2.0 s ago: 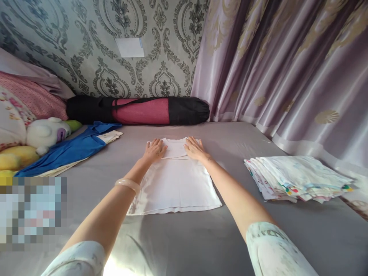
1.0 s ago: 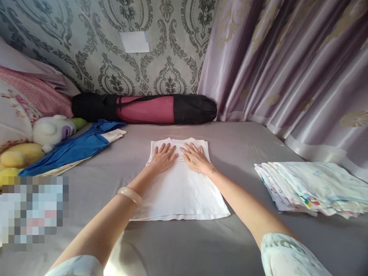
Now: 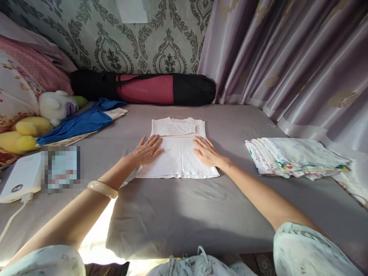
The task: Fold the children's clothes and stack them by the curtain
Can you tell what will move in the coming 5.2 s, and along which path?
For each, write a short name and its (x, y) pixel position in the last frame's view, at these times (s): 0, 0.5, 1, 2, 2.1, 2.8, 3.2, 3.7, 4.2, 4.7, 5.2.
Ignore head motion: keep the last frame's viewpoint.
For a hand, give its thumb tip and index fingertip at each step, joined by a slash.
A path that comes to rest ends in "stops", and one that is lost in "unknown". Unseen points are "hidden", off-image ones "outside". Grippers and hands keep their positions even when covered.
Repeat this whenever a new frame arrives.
small white child's shirt: (178, 148) (178, 148) (178, 148) (179, 145) (178, 142) (180, 132) stops
left hand: (162, 150)/(162, 140) (164, 172)/(168, 156) (177, 179)/(179, 175) (145, 163)/(148, 163) (146, 157)/(147, 158) (153, 122)/(155, 122) (155, 119)/(156, 118) (157, 119)/(155, 121) (155, 119)/(152, 122) (176, 126)/(173, 119) (178, 128)/(177, 122)
right hand: (195, 151)/(193, 141) (196, 170)/(191, 158) (189, 185)/(179, 174) (214, 162)/(206, 162) (212, 157)/(208, 160) (206, 126)/(205, 127) (204, 121)/(204, 122) (205, 122)/(205, 124) (205, 123)/(207, 125) (185, 125)/(184, 119) (180, 129)/(178, 122)

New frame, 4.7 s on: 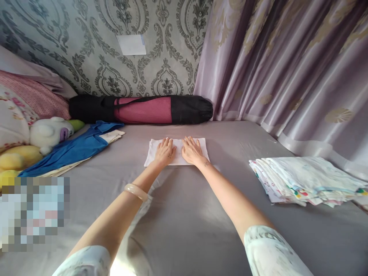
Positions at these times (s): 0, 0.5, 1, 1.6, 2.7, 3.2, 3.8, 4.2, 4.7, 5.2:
left hand: (174, 148)/(172, 140) (177, 149)/(175, 142) (174, 147)/(171, 141) (167, 146)/(163, 141) (174, 159)/(173, 149) (175, 153)/(174, 152) (171, 147)/(171, 141) (168, 147)/(165, 142) (163, 147)/(159, 143) (157, 151)/(156, 145)
right hand: (184, 147)/(182, 140) (179, 150)/(177, 142) (182, 147)/(180, 140) (187, 146)/(188, 139) (177, 155)/(177, 147) (178, 150)/(177, 149) (178, 147)/(177, 140) (181, 147)/(182, 141) (191, 145)/(194, 140) (191, 147)/(194, 140)

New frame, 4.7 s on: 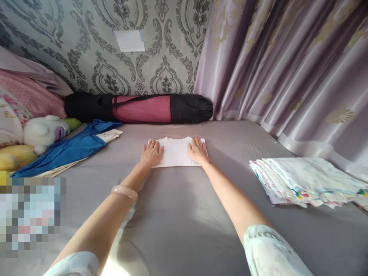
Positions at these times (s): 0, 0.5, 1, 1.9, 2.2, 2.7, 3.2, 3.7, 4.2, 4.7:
left hand: (162, 147)/(158, 143) (156, 151)/(156, 145) (160, 154)/(160, 149) (154, 153)/(159, 148) (147, 150)/(150, 142) (143, 146)/(147, 141) (147, 147)/(151, 142) (158, 154)/(161, 148) (162, 155)/(161, 147) (162, 155)/(161, 148)
right hand: (190, 144)/(194, 139) (191, 147)/(194, 140) (172, 153)/(174, 145) (161, 150)/(162, 144) (153, 149)/(155, 142) (147, 150)/(148, 141) (154, 146)/(154, 139) (161, 156)/(162, 146) (170, 148)/(172, 141) (187, 145)/(192, 140)

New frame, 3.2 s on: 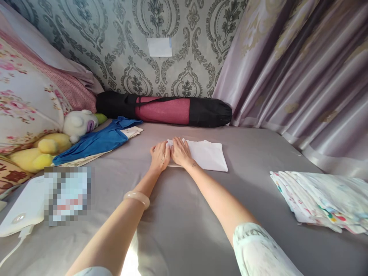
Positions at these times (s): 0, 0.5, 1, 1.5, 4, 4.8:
small white child's shirt: (195, 154) (195, 154) (195, 154) (195, 154) (200, 142) (197, 177)
left hand: (167, 147)/(170, 142) (175, 155)/(178, 149) (180, 156)/(178, 148) (180, 156)/(178, 149) (170, 134)/(172, 131) (163, 193)/(169, 189)
right hand: (173, 146)/(172, 139) (178, 157)/(179, 147) (187, 150)/(188, 143) (204, 149)/(209, 144) (234, 142)/(231, 138) (242, 195)/(227, 192)

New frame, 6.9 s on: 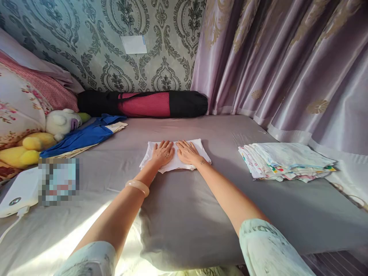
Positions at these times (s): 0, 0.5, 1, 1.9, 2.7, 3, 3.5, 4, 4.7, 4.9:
left hand: (173, 149)/(173, 143) (169, 149)/(164, 144) (160, 152)/(158, 146) (155, 155)/(157, 150) (150, 156)/(156, 149) (149, 153)/(154, 148) (146, 149)/(152, 146) (140, 145)/(146, 143) (161, 157)/(162, 149) (161, 157)/(162, 149)
right hand: (178, 150)/(176, 143) (186, 148)/(188, 142) (195, 147)/(196, 140) (180, 153)/(182, 145) (168, 153)/(172, 145) (164, 152)/(167, 144) (153, 155)/(158, 146) (145, 152)/(146, 145) (165, 158)/(165, 149) (164, 158)/(164, 148)

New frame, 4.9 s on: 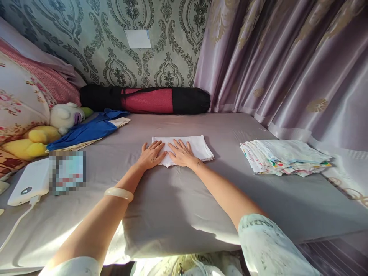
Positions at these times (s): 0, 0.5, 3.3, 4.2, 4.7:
small white child's shirt: (181, 150) (181, 150) (268, 145) (296, 150) (289, 151)
left hand: (165, 152)/(166, 144) (173, 146)/(171, 141) (245, 129)/(238, 131) (273, 141)/(268, 144) (265, 151)/(258, 148)
right hand: (169, 152)/(168, 144) (191, 144)/(191, 138) (304, 137)/(309, 134) (346, 140)/(345, 138) (326, 149)/(322, 148)

